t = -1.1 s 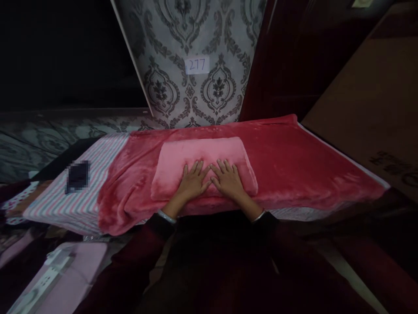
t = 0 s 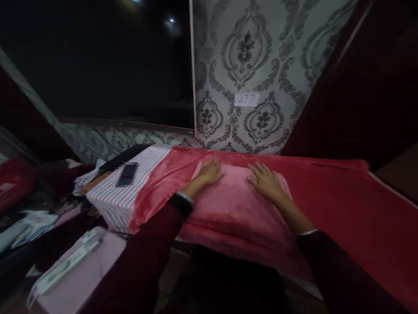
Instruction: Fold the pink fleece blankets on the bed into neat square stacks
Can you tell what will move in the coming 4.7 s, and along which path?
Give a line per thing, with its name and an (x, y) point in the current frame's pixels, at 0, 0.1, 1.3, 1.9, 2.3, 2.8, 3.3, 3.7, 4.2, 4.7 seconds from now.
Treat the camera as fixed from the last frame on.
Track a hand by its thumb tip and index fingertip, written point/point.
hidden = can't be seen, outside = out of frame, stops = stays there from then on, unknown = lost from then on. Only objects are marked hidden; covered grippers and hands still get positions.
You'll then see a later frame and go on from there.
left hand: (223, 174)/(222, 165) (225, 173)/(223, 165) (205, 178)/(201, 167) (229, 225)/(234, 206) (195, 214)/(197, 201) (216, 219)/(222, 209) (225, 209)/(231, 209) (230, 208)/(235, 198) (239, 224)/(245, 209) (241, 233)/(247, 219)
right hand: (251, 178)/(251, 168) (247, 176)/(247, 169) (282, 190)/(285, 180) (260, 220)/(259, 206) (282, 240)/(283, 221) (280, 237)/(272, 218) (280, 217)/(266, 210) (264, 216)/(258, 201) (244, 206)/(235, 193) (235, 179)/(233, 170)

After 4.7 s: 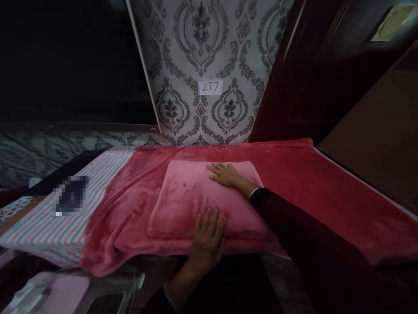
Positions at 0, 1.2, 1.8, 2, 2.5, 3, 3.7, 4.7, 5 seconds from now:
left hand: (222, 235)/(226, 219) (210, 238)/(209, 219) (210, 238)/(208, 219) (202, 238)/(200, 217) (183, 230)/(182, 217) (182, 231)/(181, 216) (178, 225)/(181, 211) (251, 186)/(256, 174) (252, 167)/(250, 163)
right hand: (210, 177)/(207, 167) (187, 181)/(183, 170) (188, 172)/(187, 163) (182, 176)/(181, 166) (168, 189)/(165, 177) (170, 171)/(170, 165) (224, 211)/(218, 193) (235, 224)/(233, 204) (235, 225)/(234, 204)

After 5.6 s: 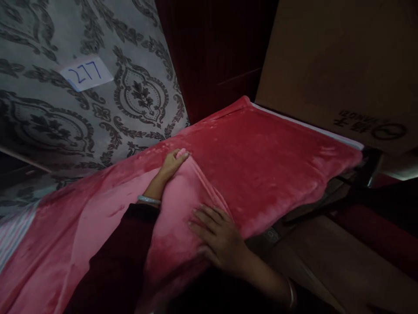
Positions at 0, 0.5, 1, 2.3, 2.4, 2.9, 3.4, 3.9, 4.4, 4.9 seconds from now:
folded pink fleece blanket: (152, 220) (152, 222) (152, 226) (141, 227) (141, 226) (141, 225) (141, 225) (139, 226) (139, 226) (138, 229)
left hand: (190, 154)/(186, 157) (168, 148)/(173, 147) (189, 153)/(192, 152) (203, 216)/(216, 212) (199, 217)/(209, 216) (191, 223)/(207, 210) stops
right hand: (195, 252)/(188, 226) (215, 194)/(210, 184) (216, 196)/(210, 189) (220, 195)/(213, 184) (220, 195)/(213, 187) (214, 191)/(209, 187) (209, 193)/(207, 194) (203, 193)/(203, 191) (210, 190)/(209, 192) (221, 214)/(219, 209)

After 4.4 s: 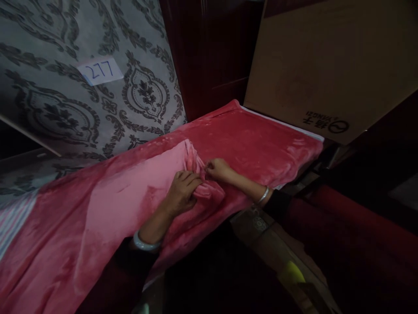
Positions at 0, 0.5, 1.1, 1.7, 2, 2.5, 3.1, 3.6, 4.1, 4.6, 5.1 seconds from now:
folded pink fleece blanket: (147, 197) (147, 199) (147, 198) (146, 196) (145, 196) (149, 195) (155, 204) stops
left hand: (192, 194)/(205, 184) (193, 194)/(206, 184) (193, 195)/(207, 183) (193, 194)/(209, 182) (195, 189)/(199, 165) (200, 185)/(198, 165) (194, 161)/(191, 147) (200, 155)/(193, 147) (196, 151)/(188, 143) (177, 208)/(170, 186) (175, 213)/(168, 193)
right hand: (206, 172)/(205, 173) (215, 189)/(214, 185) (218, 192)/(222, 194) (200, 183)/(202, 179) (205, 179)/(195, 172) (206, 193)/(206, 166) (188, 202)/(185, 182) (197, 206)/(196, 185) (198, 203)/(197, 185) (187, 195)/(182, 178) (191, 200)/(186, 185)

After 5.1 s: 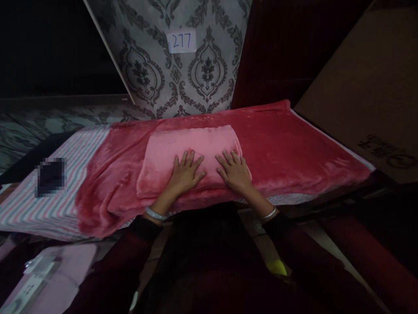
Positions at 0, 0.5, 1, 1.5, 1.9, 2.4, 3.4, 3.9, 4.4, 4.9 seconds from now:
left hand: (203, 172)/(201, 157) (209, 196)/(214, 179) (166, 184)/(160, 170) (187, 189)/(190, 173) (202, 193)/(204, 177) (205, 193)/(203, 177) (192, 193)/(188, 177) (173, 189)/(173, 174) (167, 188)/(165, 177) (168, 189)/(165, 176)
right hand: (218, 168)/(216, 156) (217, 187)/(213, 174) (217, 177)/(213, 164) (202, 166)/(193, 159) (203, 147)/(198, 138) (207, 142)/(205, 133) (185, 140)/(184, 135) (170, 146)/(168, 138) (154, 153)/(150, 147) (158, 143)/(156, 138)

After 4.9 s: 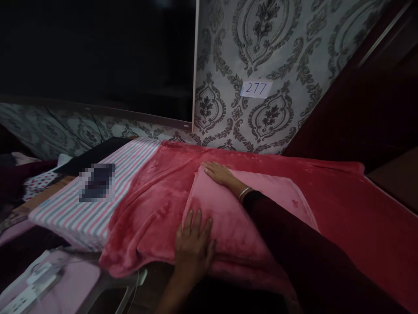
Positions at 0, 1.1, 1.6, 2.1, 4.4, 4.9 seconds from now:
left hand: (210, 237)/(211, 219) (211, 220)/(209, 201) (212, 217)/(208, 198) (210, 215)/(208, 196) unknown
right hand: (205, 170)/(202, 164) (218, 233)/(212, 212) (263, 230)/(261, 209) (294, 236)/(292, 217) unknown

